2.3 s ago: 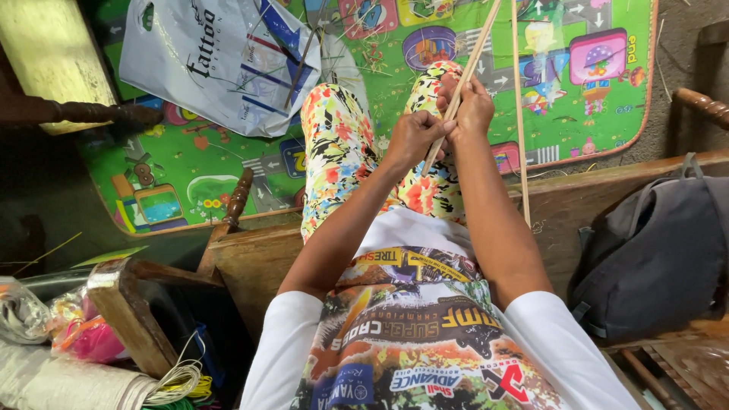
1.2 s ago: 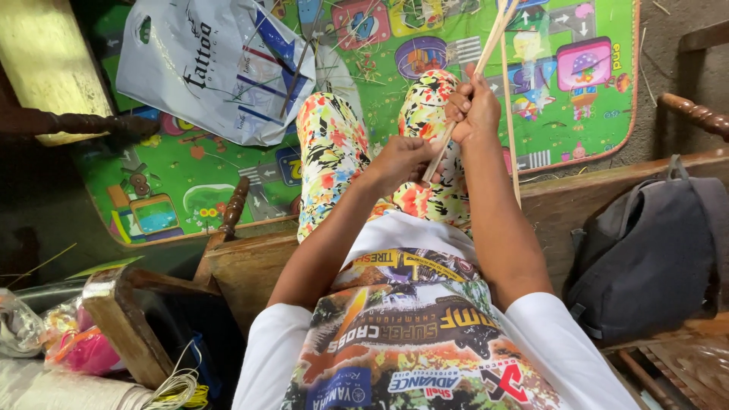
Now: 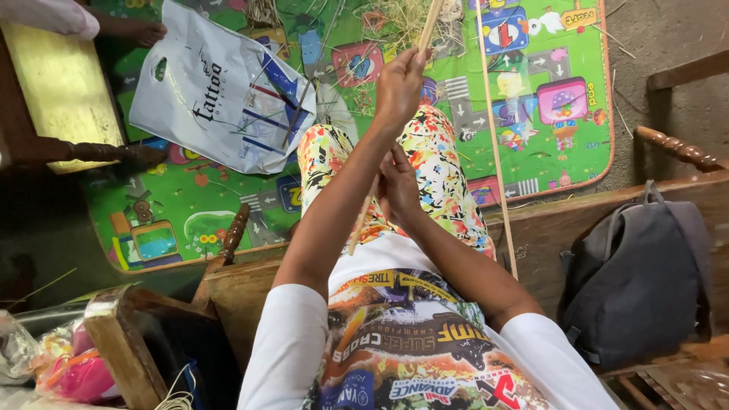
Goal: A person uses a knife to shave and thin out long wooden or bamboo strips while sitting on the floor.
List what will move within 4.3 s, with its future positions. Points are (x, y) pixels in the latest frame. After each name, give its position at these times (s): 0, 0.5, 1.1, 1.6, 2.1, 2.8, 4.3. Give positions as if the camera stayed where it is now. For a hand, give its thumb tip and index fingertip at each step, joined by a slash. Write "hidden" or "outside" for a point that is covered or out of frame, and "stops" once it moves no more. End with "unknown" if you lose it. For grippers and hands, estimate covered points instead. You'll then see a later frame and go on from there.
long pale bamboo strip: (426, 40) (529, 72) (457, 122) (427, 132) (407, 139) (395, 161) (376, 191)
left hand: (420, 56)/(432, 55) (385, 168)/(398, 164) (360, 170)/(365, 166) (472, 98)/(475, 103) (440, 127)/(438, 138) (354, 174)/(361, 181) (542, 167)/(550, 154)
right hand: (383, 153)/(378, 138) (513, 90)/(499, 64) (466, 109)/(457, 109) (391, 160)/(388, 153) (408, 163)/(413, 137) (509, 122)/(503, 115) (403, 182)/(406, 188)

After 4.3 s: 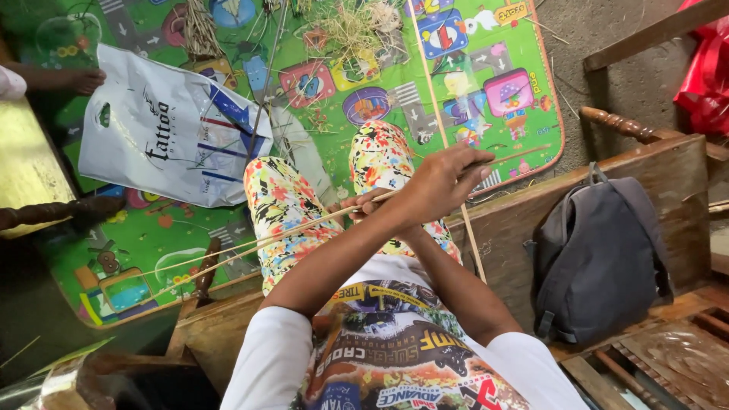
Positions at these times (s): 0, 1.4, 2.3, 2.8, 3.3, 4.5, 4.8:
long pale bamboo strip: (336, 214) (330, 219) (310, 222) (291, 228) (284, 240) (297, 219) (295, 217)
left hand: (489, 171)/(495, 157) (485, 176)/(491, 170) (453, 158)/(454, 155) (451, 157)/(452, 155) (448, 151)/(444, 151) (450, 149)/(448, 150) (463, 193)/(464, 195)
right hand: (365, 198)/(369, 204) (356, 208)/(351, 205) (459, 154)/(464, 154) (461, 153)/(468, 156) (461, 151)/(466, 150) (470, 150)/(470, 161) (486, 172)/(483, 171)

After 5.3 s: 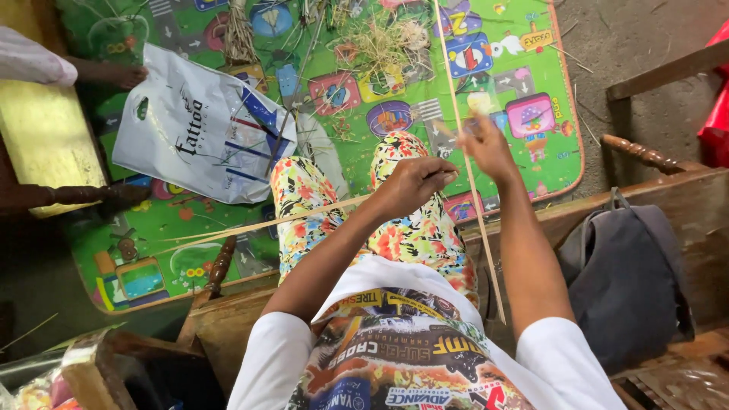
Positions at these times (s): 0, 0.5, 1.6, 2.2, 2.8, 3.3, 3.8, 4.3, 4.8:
long pale bamboo strip: (305, 214) (319, 204) (388, 199) (391, 183) (395, 183) (388, 208) (441, 172) (404, 198) (487, 179)
thin bamboo strip with dark bark: hidden hidden (369, 204) (384, 182) (385, 174) (257, 151) (249, 103) (258, 112) (258, 112)
left hand: (448, 175)/(456, 174) (468, 139)/(479, 137) (304, 230)/(300, 243) (337, 206)/(338, 209) (292, 221)/(295, 213) (243, 188)/(245, 184) (260, 138)/(237, 119) (357, 236)/(361, 218) (314, 235)/(318, 241)
right hand: (460, 142)/(472, 122) (364, 189)/(360, 171) (585, 129)/(576, 116) (424, 162)/(423, 154) (446, 156)/(448, 151) (431, 172)/(434, 169) (422, 179)/(425, 175) (448, 168)/(452, 167) (567, 157)/(559, 159)

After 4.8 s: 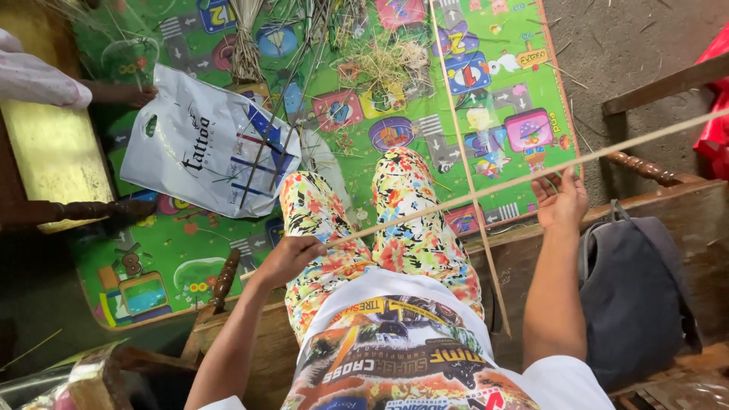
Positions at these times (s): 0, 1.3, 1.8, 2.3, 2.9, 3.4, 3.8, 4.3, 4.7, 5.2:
long pale bamboo strip: (490, 190) (415, 129) (389, 125) (386, 147) (380, 157) stops
long bamboo strip, pale with a dark side: (461, 145) (475, 135) (523, 97) (486, 104) (483, 110) (485, 117) (477, 124) (473, 128) (457, 129) (459, 128)
left hand: (320, 247)/(324, 254) (384, 220)/(393, 218) (364, 216)/(367, 218) (373, 234)/(373, 219) (378, 210)/(387, 215) (371, 208)/(369, 219) (360, 204)/(374, 213) (350, 208)/(351, 209) (337, 208)/(334, 213) (336, 221)/(327, 229)
right hand: (568, 168)/(560, 170) (483, 227)/(479, 225) (489, 143)/(492, 131) (465, 125)/(472, 114) (460, 127)/(464, 126) (454, 130)/(460, 133) (457, 132)/(462, 135) (424, 154)/(430, 161) (345, 203)/(345, 198) (337, 219)/(341, 216)

